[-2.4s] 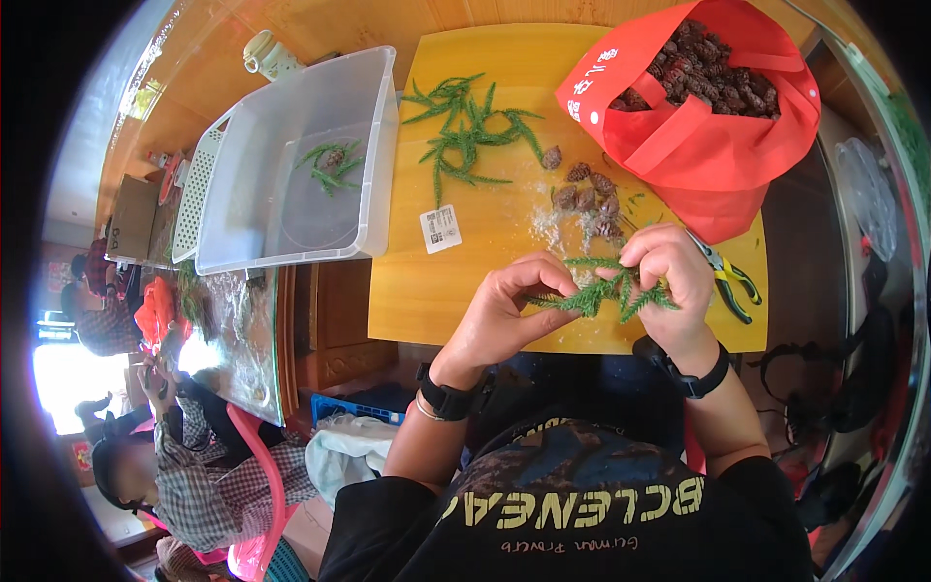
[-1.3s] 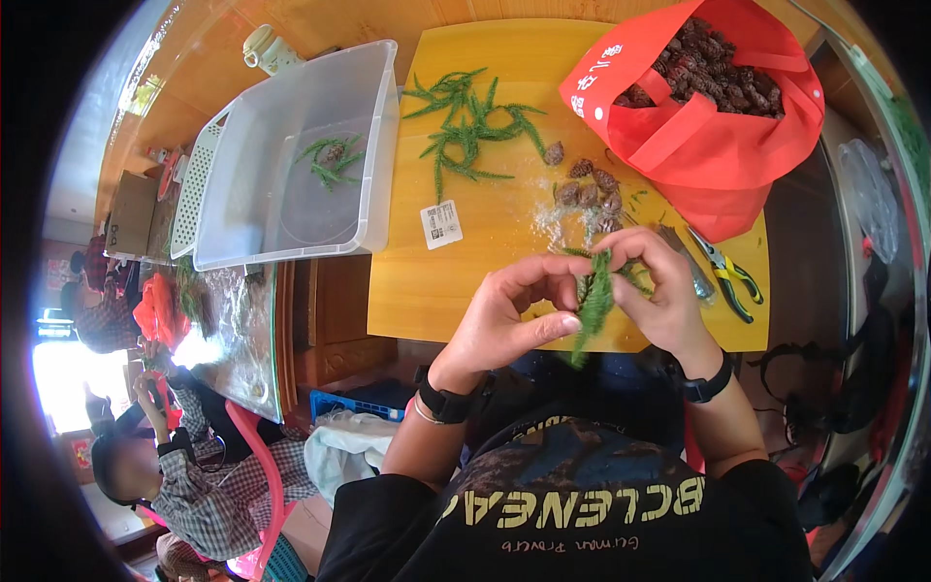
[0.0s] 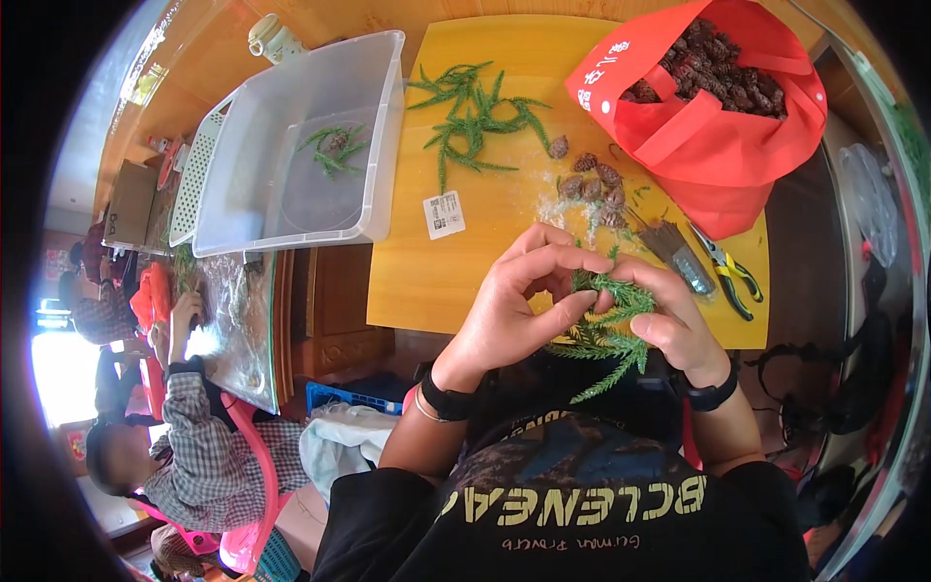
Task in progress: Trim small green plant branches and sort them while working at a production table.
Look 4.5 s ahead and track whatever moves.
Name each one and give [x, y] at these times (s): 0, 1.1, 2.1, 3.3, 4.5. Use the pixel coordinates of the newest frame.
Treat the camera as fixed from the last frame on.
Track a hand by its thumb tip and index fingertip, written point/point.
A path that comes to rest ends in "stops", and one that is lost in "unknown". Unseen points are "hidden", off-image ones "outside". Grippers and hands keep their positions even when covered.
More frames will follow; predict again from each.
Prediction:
small green sprig wreath: [607, 323] [606, 302] [507, 254] [483, 252] [483, 252]
small brown pine cone: hidden hidden [619, 261] [583, 280] [569, 266]
left hand: [589, 303]/[601, 269] [582, 302]/[575, 271] [496, 245]/[483, 214] [575, 274]/[592, 253] [573, 293]/[560, 242]
right hand: [633, 331]/[604, 296] [657, 307]/[611, 292] [664, 253]/[660, 236] [648, 211]/[654, 208] [620, 280]/[632, 278]

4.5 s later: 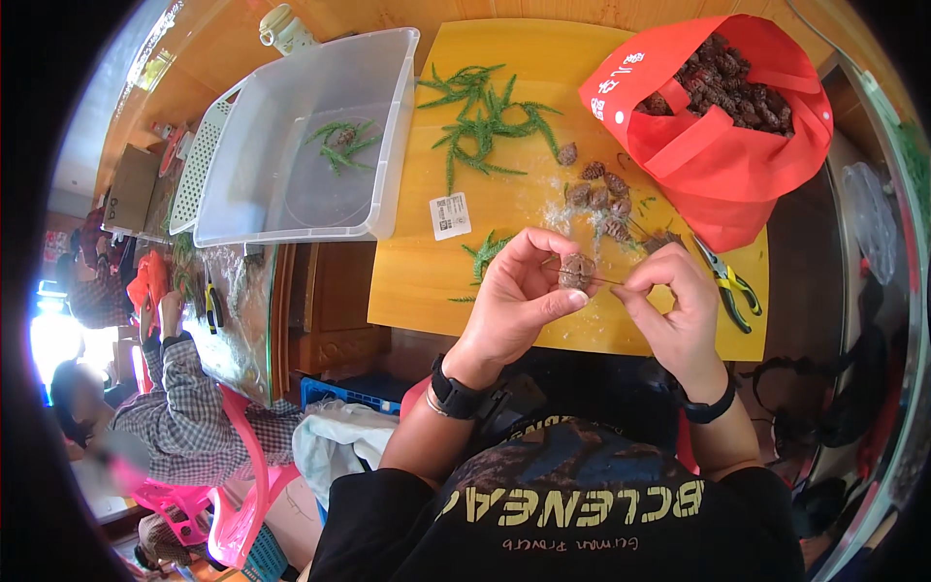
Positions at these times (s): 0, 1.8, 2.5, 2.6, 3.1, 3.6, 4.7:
small brown pine cone: [576, 274] [575, 282] [577, 287] [575, 292] [576, 323] [592, 304] [593, 311]
left hand: [580, 301]/[568, 249] [550, 266]/[565, 258] [554, 269]/[570, 261] [554, 273]/[571, 266] [579, 300]/[583, 306] [591, 297]/[587, 287] [582, 307]/[588, 289]
right hand: [624, 289]/[637, 287] [616, 286]/[616, 278] [611, 286]/[616, 280] [613, 287]/[617, 279] [617, 317]/[567, 284] [635, 293]/[612, 265] [606, 313]/[605, 288]

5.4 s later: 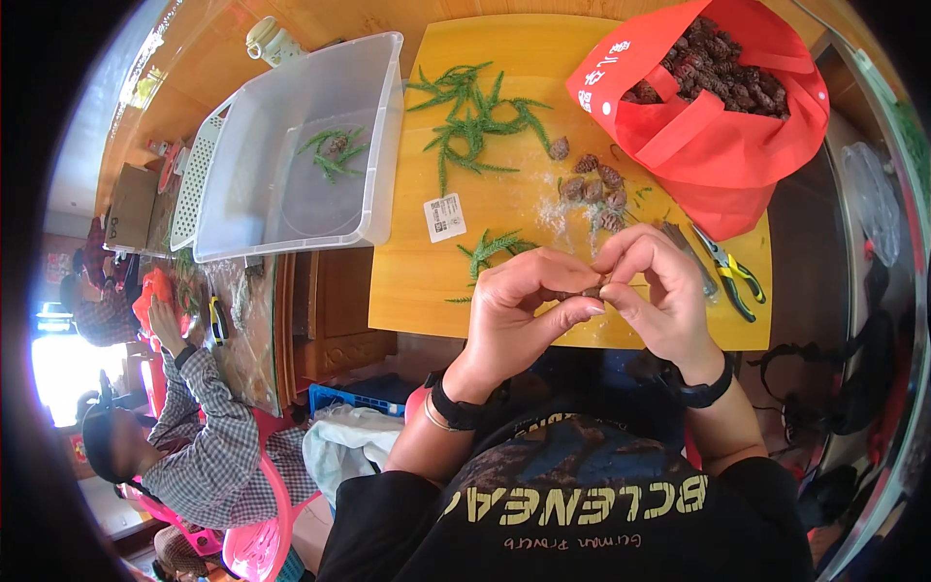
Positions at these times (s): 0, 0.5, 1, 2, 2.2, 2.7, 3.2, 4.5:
small brown pine cone: [585, 292] [587, 289] [585, 287] [578, 273] [586, 269] [584, 269] [586, 277] [585, 251]
thin brown wire piece: [602, 281] [606, 276] [601, 273] [590, 256] [594, 253] [592, 251] [588, 247] [600, 229]
yellow and black pliers: [726, 266] [726, 266] [726, 266] [735, 273] [771, 273] [686, 296] [674, 297] [669, 292]
left hand: [598, 311]/[588, 286] [592, 302]/[586, 278] [596, 301]/[587, 278] [557, 264]/[567, 252] [566, 260]/[572, 248] [565, 266]/[565, 248] [571, 273]/[570, 255] [581, 260]/[576, 230]
right hand: [597, 295]/[616, 287] [612, 285]/[619, 277] [617, 281]/[622, 275] [750, 297]/[754, 274] [773, 303]/[779, 303] [697, 339]/[716, 334] [672, 343]/[700, 327] [666, 330]/[693, 329]

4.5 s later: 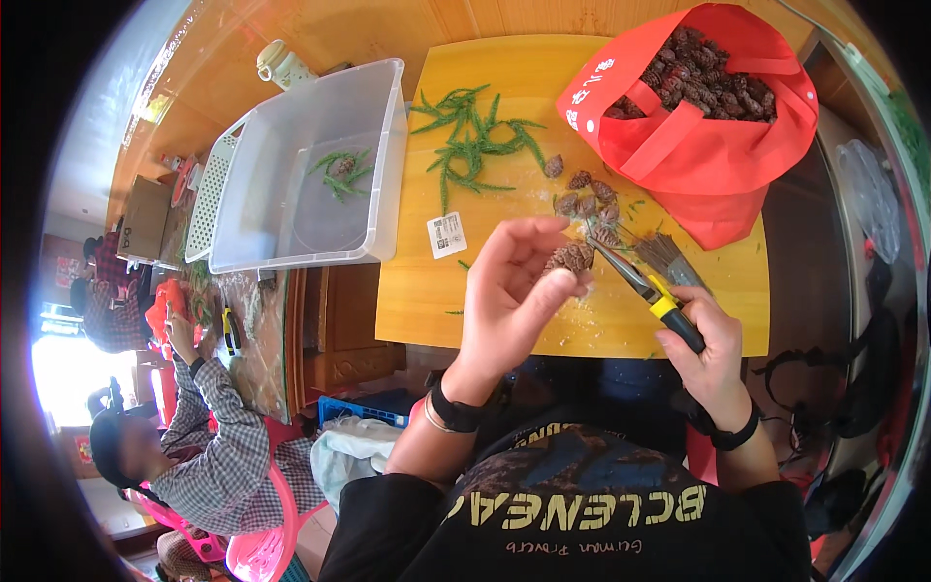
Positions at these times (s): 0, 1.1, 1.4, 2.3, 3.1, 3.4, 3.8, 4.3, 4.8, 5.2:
small green sprig wreath: [463, 271] [463, 271] [463, 271] [463, 271] [509, 147] [517, 99] [503, 116] [510, 102] stops
small brown pine cone: [570, 260] [555, 267] [554, 304] [578, 249] [560, 131] [600, 107] [550, 128] [549, 121] [566, 109] [565, 111]
thin brown wire piece: [586, 240] [572, 249] [570, 282] hidden hidden hidden hidden hidden [555, 82] [552, 85]
yellow and black pliers: [658, 298] [687, 303] [739, 289] stops
left hand: [566, 269]/[562, 241] [565, 280]/[555, 255] [552, 317]/[541, 292] [576, 264]/[564, 239] [498, 132]/[490, 117] [509, 95]/[506, 72] [499, 123]/[475, 102] [511, 133]/[502, 97] [482, 125]/[494, 96] [501, 138]/[500, 119]
right hand: [656, 336]/[684, 334] [704, 341]/[702, 332] [748, 304]/[758, 311] [593, 260]/[582, 224] [571, 121]/[544, 113] [598, 103]/[583, 95] [548, 138]/[536, 131] [548, 112]/[538, 110] [575, 87]/[552, 92] [579, 84]/[553, 92]

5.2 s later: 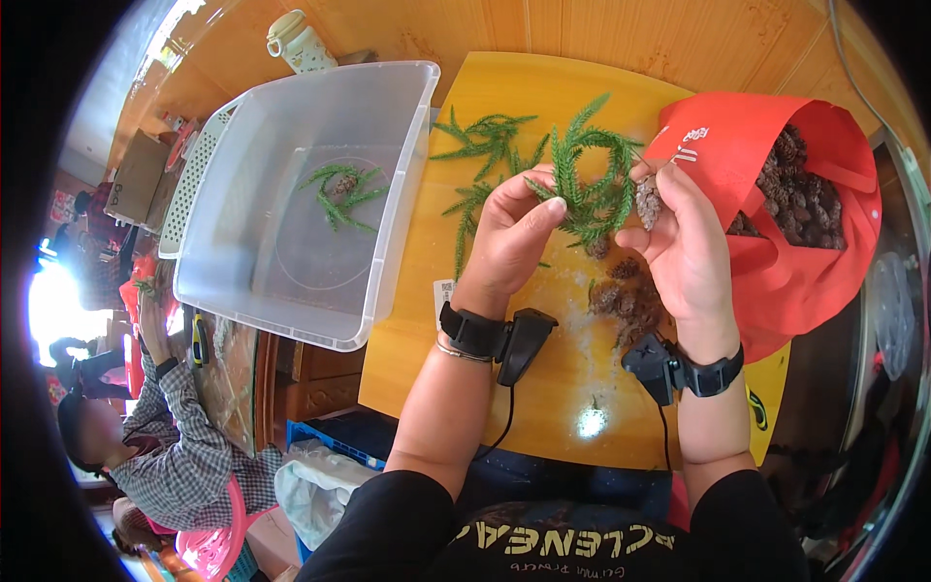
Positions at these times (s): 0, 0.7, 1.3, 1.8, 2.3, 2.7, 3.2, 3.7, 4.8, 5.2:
small green sprig wreath: [592, 182] [583, 179] [578, 186] [573, 182] [565, 203] [561, 212] [558, 202] [569, 207] [588, 214] [591, 217]
small brown pine cone: [649, 201] [628, 212] [636, 210] [631, 211] [609, 226] [615, 212] [596, 219] [594, 213] [610, 207] hidden
thin brown wire piece: [642, 160] hidden hidden hidden [591, 183] hidden hidden hidden hidden hidden
left hand: [554, 208]/[557, 182] [557, 188]/[576, 181] [568, 193]/[562, 196] [558, 192]/[556, 185] [563, 188]/[566, 176] [567, 199]/[568, 186] [537, 185]/[529, 168] [566, 202]/[554, 182] [593, 216]/[578, 193] [592, 227]/[570, 200]
right hand: [676, 171]/[640, 170] [636, 199]/[615, 190] [648, 187]/[621, 182] [638, 189]/[616, 189] [598, 224]/[594, 206] [621, 205]/[603, 192] [592, 224]/[597, 194] [604, 220]/[613, 152] [619, 215]/[611, 176] [621, 225]/[607, 167]

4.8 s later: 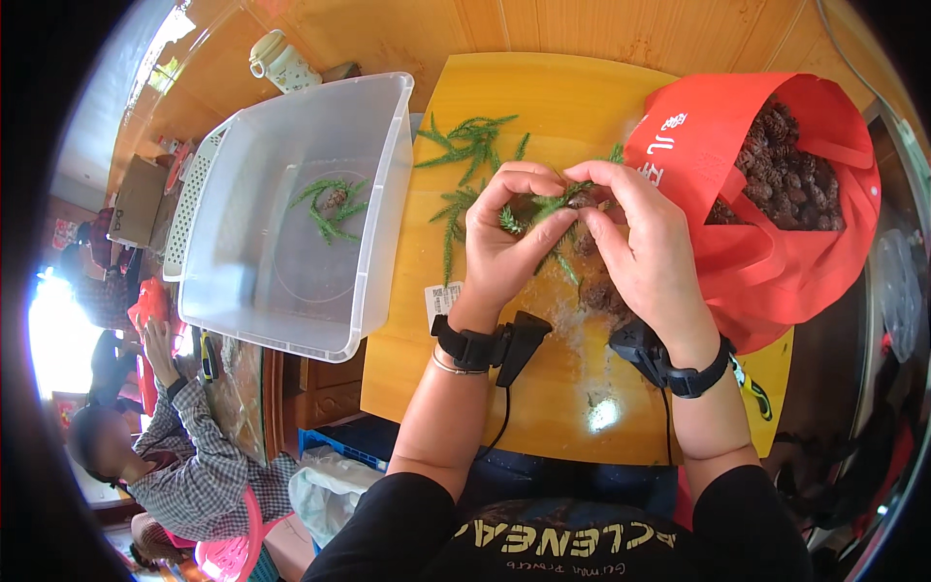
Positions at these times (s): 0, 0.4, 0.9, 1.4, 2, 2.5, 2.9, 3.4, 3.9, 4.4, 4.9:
small green sprig wreath: [553, 215] [555, 220] [567, 249] [571, 269] [569, 269] [575, 275] [580, 274] [583, 287] [587, 287] [587, 320] [588, 323]
left hand: [569, 214]/[552, 192] [568, 225]/[543, 200] [571, 250]/[555, 219] [569, 271]/[575, 250] [568, 269]/[574, 258] [572, 267]/[582, 256] [576, 263]/[585, 249] [585, 286]/[590, 270] [585, 284]/[594, 268] [585, 322]/[597, 305] [586, 323]/[601, 307]
right hand: [595, 211]/[582, 172] [597, 221]/[576, 164] [615, 214]/[601, 176] [604, 248]/[596, 188] [599, 256]/[597, 181] [605, 256]/[614, 242] [609, 246]/[617, 241] [615, 279]/[621, 270] [620, 276]/[620, 267] [639, 320]/[621, 295] [633, 318]/[625, 296]

